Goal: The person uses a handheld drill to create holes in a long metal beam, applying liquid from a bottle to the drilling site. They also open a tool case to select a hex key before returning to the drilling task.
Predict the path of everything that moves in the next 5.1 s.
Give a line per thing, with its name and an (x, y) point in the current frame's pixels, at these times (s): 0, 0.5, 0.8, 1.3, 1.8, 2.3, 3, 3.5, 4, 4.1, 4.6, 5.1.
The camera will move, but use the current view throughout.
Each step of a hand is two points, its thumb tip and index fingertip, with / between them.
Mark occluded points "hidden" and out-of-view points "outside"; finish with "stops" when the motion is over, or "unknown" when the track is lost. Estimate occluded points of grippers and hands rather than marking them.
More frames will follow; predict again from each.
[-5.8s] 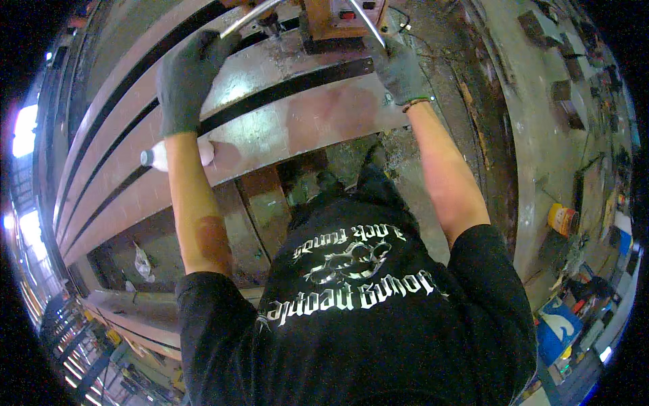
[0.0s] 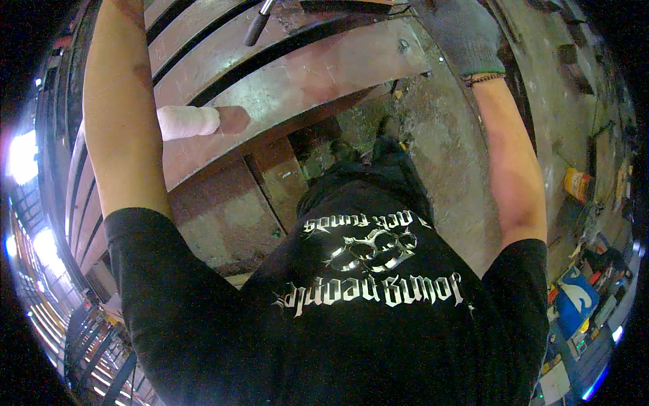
orange magnetic drill with three-spoke feed handle: (330, 3) outside outside outside outside outside outside outside outside outside outside outside
right hand: outside outside outside outside outside outside outside (308, 23)/(311, 30) outside outside outside outside

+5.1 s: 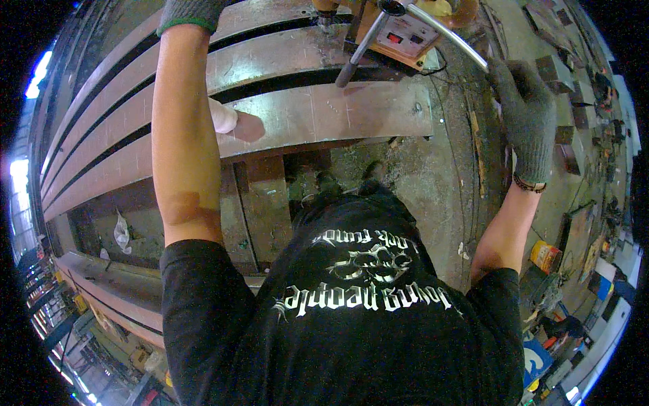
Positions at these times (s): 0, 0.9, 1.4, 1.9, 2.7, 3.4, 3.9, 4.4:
white plastic bottle: (221, 117) (221, 117) (221, 117) (221, 117) (204, 104) (332, 126) stops
orange magnetic drill with three-spoke feed handle: (394, 14) (412, 23) (407, 21) outside (341, 9) (348, 7) (346, 11) (345, 13)
left hand: outside (251, 109)/(242, 96) (252, 89)/(240, 76) (224, 104)/(184, 100) (236, 102)/(201, 103) (338, 114)/(342, 119) (335, 114)/(345, 122) (335, 117)/(347, 128)
right hand: (496, 67)/(497, 74) (288, 47)/(281, 56) (402, 95)/(401, 95) outside (156, 9)/outside (159, 3)/outside (161, 3)/outside (160, 5)/outside

